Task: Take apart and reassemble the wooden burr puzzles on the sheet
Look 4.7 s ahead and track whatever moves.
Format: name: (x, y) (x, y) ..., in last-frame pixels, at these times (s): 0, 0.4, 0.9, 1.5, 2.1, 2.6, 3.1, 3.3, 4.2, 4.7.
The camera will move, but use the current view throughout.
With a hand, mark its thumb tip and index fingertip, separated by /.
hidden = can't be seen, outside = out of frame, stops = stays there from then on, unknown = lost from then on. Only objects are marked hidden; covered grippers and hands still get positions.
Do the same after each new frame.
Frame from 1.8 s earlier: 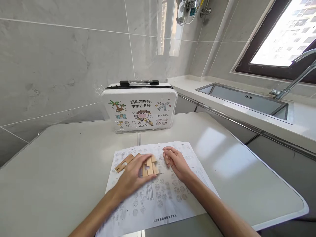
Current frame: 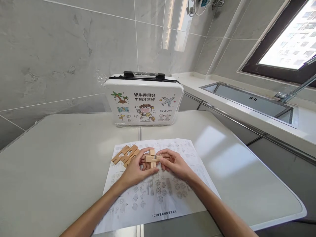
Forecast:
light wooden block burr puzzle: (152, 159) (152, 161) (146, 154) (146, 152) (146, 151) (146, 152) (148, 154) (149, 154) (151, 159) (152, 161)
left hand: (159, 169)/(154, 150) (161, 174)/(156, 153) (153, 159)/(147, 147) (152, 156)/(147, 145) (153, 156)/(147, 146) (154, 159)/(147, 146) (157, 163)/(149, 147) (157, 163)/(150, 146) (160, 170)/(155, 150) (159, 172)/(158, 151)
right hand: (160, 159)/(156, 156) (159, 157)/(158, 156) (154, 167)/(152, 159) (153, 170)/(156, 165) (160, 157)/(163, 147) (164, 149)/(161, 148) (161, 155)/(159, 152) (159, 158)/(157, 154) (161, 155)/(158, 152) (159, 158)/(165, 170)

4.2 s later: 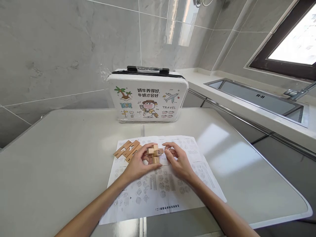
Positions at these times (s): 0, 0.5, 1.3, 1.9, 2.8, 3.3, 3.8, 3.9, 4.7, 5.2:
light wooden block burr puzzle: (154, 154) (155, 156) (191, 136) stops
brown notched wooden slat: (122, 149) (122, 149) (127, 145) (140, 159) (142, 147) (154, 147) (157, 152) (157, 152) (156, 158) (156, 159)
brown wooden slat with oval slot: (133, 154) (133, 154) (133, 154) (133, 154) (159, 159) (171, 144) (164, 149) (164, 150) (163, 157) (162, 158)
left hand: (162, 165)/(157, 146) (162, 167)/(161, 147) (125, 137)/(124, 141) (141, 145)/(138, 151) (145, 147)/(142, 149) (151, 148)/(152, 152) (153, 152)/(152, 159) (152, 152)/(151, 159) (154, 156)/(153, 165) (153, 157)/(149, 166)
right hand: (164, 151)/(161, 148) (162, 154)/(167, 165) (190, 135)/(192, 138) (176, 141)/(177, 145) (156, 169)/(158, 147) (172, 148)/(169, 140) (168, 155)/(166, 142) (167, 156)/(166, 143) (165, 169)/(161, 150) (165, 172)/(161, 147)

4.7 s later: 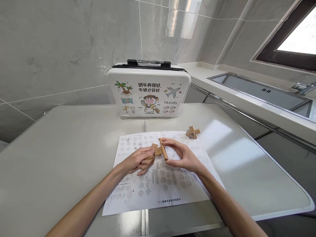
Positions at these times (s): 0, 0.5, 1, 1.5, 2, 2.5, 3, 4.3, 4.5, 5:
brown notched wooden slat: (157, 153) (157, 153) (158, 154) (160, 154) (159, 154) (145, 139) (148, 136) (158, 141) (161, 139) (163, 142)
brown wooden slat with side notch: (154, 147) (154, 147) (154, 147) (154, 147) (154, 147) (154, 147) (152, 156) (155, 151) (156, 147) (158, 150)
brown wooden slat with oval slot: (163, 149) (163, 151) (162, 152) (158, 154) (158, 153) (146, 136) (149, 136) (155, 144) (160, 139) (160, 145)
left hand: (155, 151)/(154, 159) (154, 152)/(150, 160) (154, 153)/(153, 161) (156, 153)/(156, 159) (156, 153)/(155, 160) (145, 139)/(149, 145) (148, 141)/(154, 143) (158, 149)/(159, 149) (159, 150)/(158, 145) (161, 154)/(157, 153)
right hand: (166, 164)/(162, 145) (166, 166)/(162, 142) (166, 170)/(161, 142) (162, 173)/(159, 145) (162, 170)/(159, 144) (156, 168)/(156, 142) (152, 164)/(152, 147) (162, 152)/(163, 139) (168, 146)/(166, 138) (162, 150)/(162, 141)

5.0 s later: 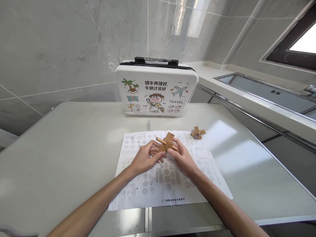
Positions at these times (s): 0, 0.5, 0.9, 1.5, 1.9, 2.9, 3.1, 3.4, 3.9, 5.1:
brown notched wooden slat: (168, 140) (170, 146) (167, 149) (182, 134) (188, 131) stops
brown wooden slat with side notch: (163, 148) (165, 150) (163, 150) (182, 134) (188, 131) stops
brown wooden slat with oval slot: (166, 144) (170, 148) (167, 152) (182, 134) (188, 131) stops
left hand: (166, 153)/(162, 151) (163, 148)/(161, 148) (159, 145)/(159, 147) (157, 140)/(159, 139) (159, 142)/(160, 144) (161, 143)/(162, 145) stops
right hand: (168, 149)/(167, 139) (177, 139)/(169, 140) (171, 143)/(170, 153) (183, 136)/(186, 139) (179, 137)/(180, 145) (163, 150)/(165, 157) (163, 150)/(165, 157) (163, 150)/(165, 157) (163, 150)/(165, 156) (195, 132)/(192, 142)

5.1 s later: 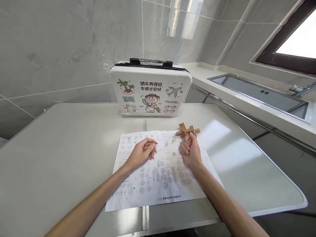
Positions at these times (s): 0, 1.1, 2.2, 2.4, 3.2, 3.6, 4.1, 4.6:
light wooden block burr puzzle: (194, 132) (195, 130) (160, 145) (158, 147) (157, 146) (156, 146) (159, 145) (158, 142)
left hand: (156, 144)/(158, 145) (156, 144)/(157, 146) (160, 155)/(160, 139) (160, 156)/(162, 144) (161, 155)/(156, 141) (161, 154)/(157, 144) (163, 157)/(157, 146) (159, 149)/(157, 145)
right hand: (189, 132)/(187, 141) (196, 130)/(195, 130) (163, 153)/(167, 157) (160, 157)/(161, 161) (162, 150)/(161, 147) (163, 148)/(162, 147) (165, 146)/(164, 143) (166, 143)/(166, 142)

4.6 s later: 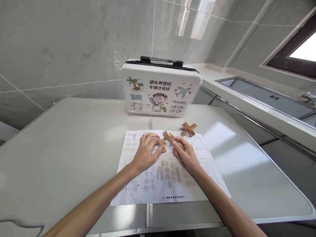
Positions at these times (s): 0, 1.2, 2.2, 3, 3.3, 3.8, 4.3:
light wooden block burr puzzle: (165, 140) (163, 146) (139, 134) (135, 134) stops
left hand: (164, 147)/(163, 143) (165, 156)/(168, 142) (145, 136)/(143, 130) (160, 150)/(161, 151) stops
right hand: (173, 142)/(172, 141) (167, 148)/(172, 151) (169, 149)/(168, 152) (180, 136)/(178, 142) (186, 133)/(183, 140) (194, 131)/(192, 135) (189, 133)/(189, 138)

